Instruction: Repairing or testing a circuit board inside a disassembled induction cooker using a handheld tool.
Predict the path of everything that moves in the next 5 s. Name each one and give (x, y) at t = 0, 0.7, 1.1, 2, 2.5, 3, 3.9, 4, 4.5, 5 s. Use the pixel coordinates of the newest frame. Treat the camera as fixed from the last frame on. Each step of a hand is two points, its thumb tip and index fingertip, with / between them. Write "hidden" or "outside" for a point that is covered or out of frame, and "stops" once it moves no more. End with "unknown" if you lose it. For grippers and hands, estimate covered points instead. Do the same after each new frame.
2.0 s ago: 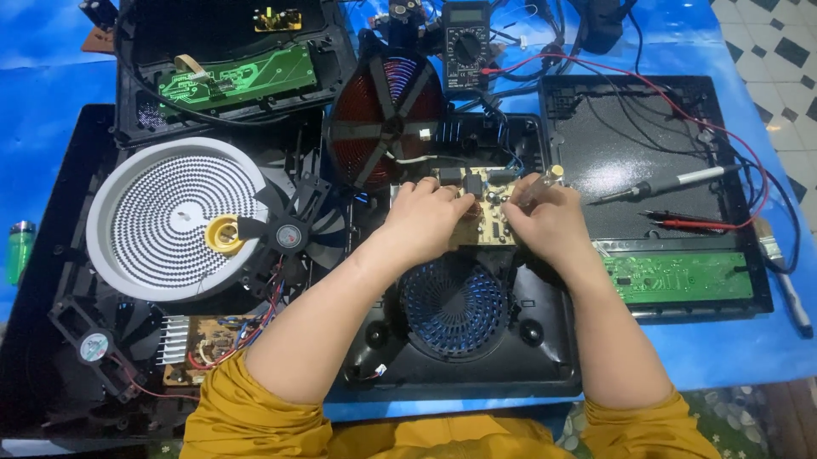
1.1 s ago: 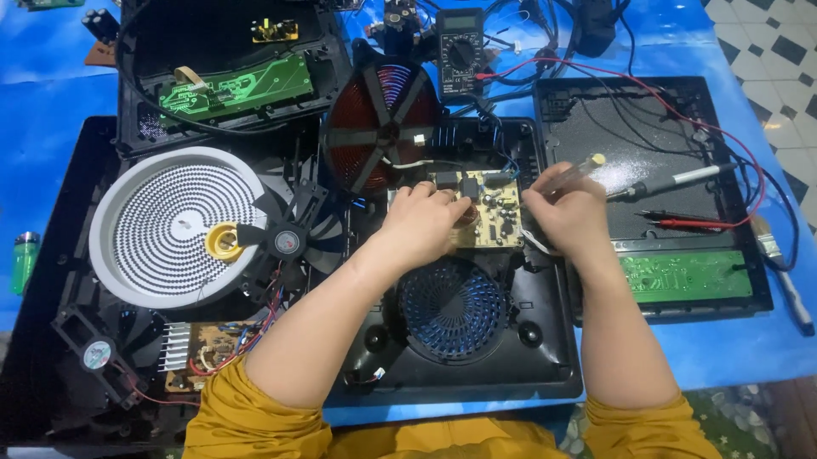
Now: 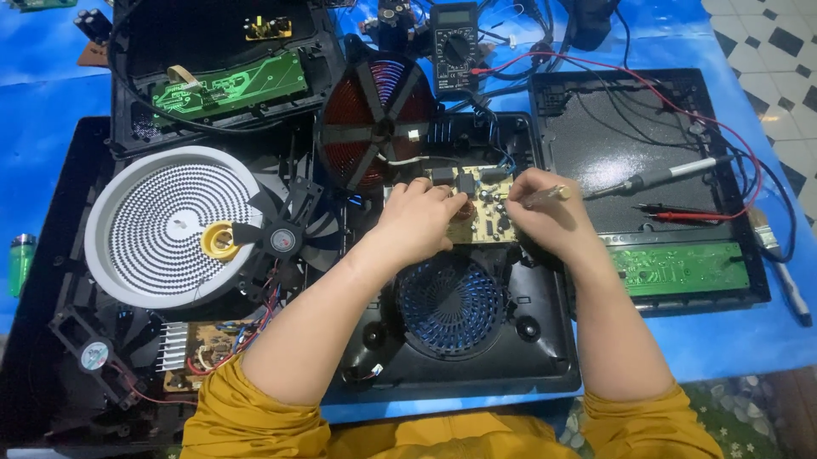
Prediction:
clear-handled tester screwdriver with brass cap: (541, 198) (558, 191) (543, 180) (547, 172) (545, 181) (546, 177) (546, 182) (549, 182) (541, 187) (554, 177)
right hand: (514, 204)/(509, 202) (520, 206)/(520, 195) (517, 195)/(522, 188) (516, 192)/(524, 192) (515, 195)/(521, 192) (515, 197)/(523, 194) (517, 201)/(519, 197) (518, 203)/(517, 198) (512, 205)/(511, 202) (525, 195)/(530, 173)

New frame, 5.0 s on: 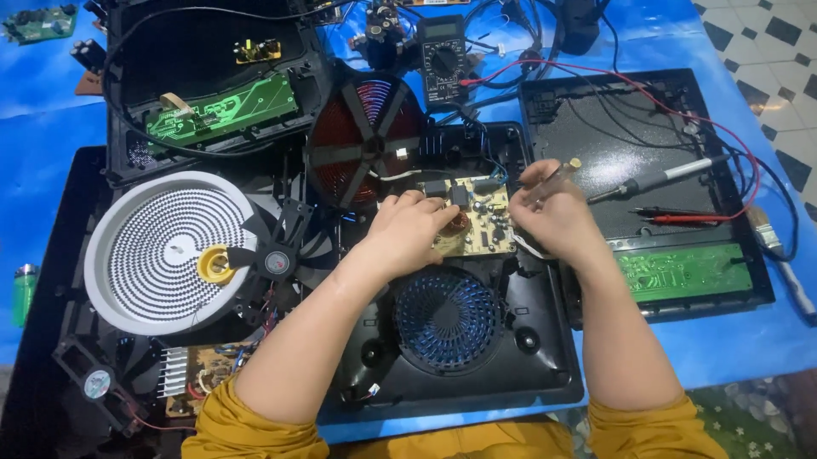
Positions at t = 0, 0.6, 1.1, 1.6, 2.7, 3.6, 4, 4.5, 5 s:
clear-handled tester screwdriver with brass cap: (546, 186) (549, 189) (544, 190) (534, 193) (531, 201) (563, 171) (546, 190) (542, 194) (540, 198)
right hand: (518, 205)/(523, 183) (517, 210)/(520, 193) (511, 207)/(513, 200) (503, 204)/(510, 204) (485, 202)/(497, 200) (514, 180)/(516, 180) (505, 191)/(510, 188) (501, 197)/(506, 194) (501, 204)/(506, 199)

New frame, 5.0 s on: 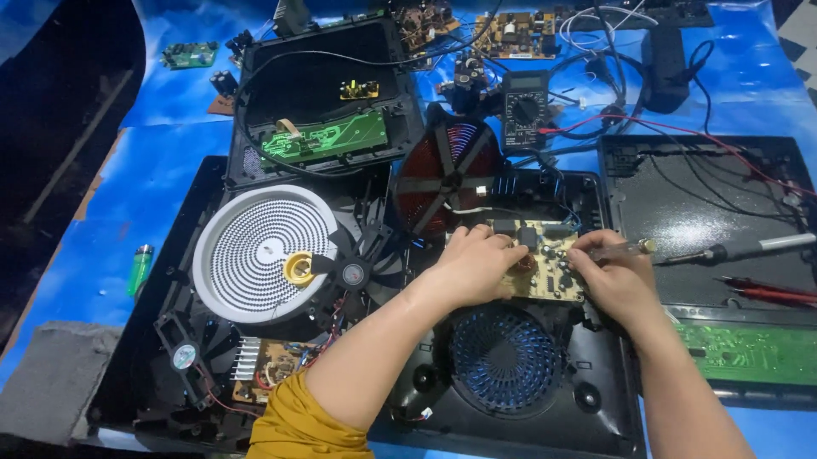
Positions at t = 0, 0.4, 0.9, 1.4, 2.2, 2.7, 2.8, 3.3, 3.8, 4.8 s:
clear-handled tester screwdriver with brass cap: (613, 251) (613, 256) (619, 253) (620, 253) (616, 253) (616, 253) (616, 253) (623, 258) (631, 259) (630, 268)
left hand: (510, 296)/(524, 249) (517, 293)/(527, 251) (525, 293)/(529, 251) (529, 291)/(529, 251) (525, 291)/(529, 248) (527, 289)/(529, 249) (524, 290)/(529, 249) (512, 295)/(524, 252) stops

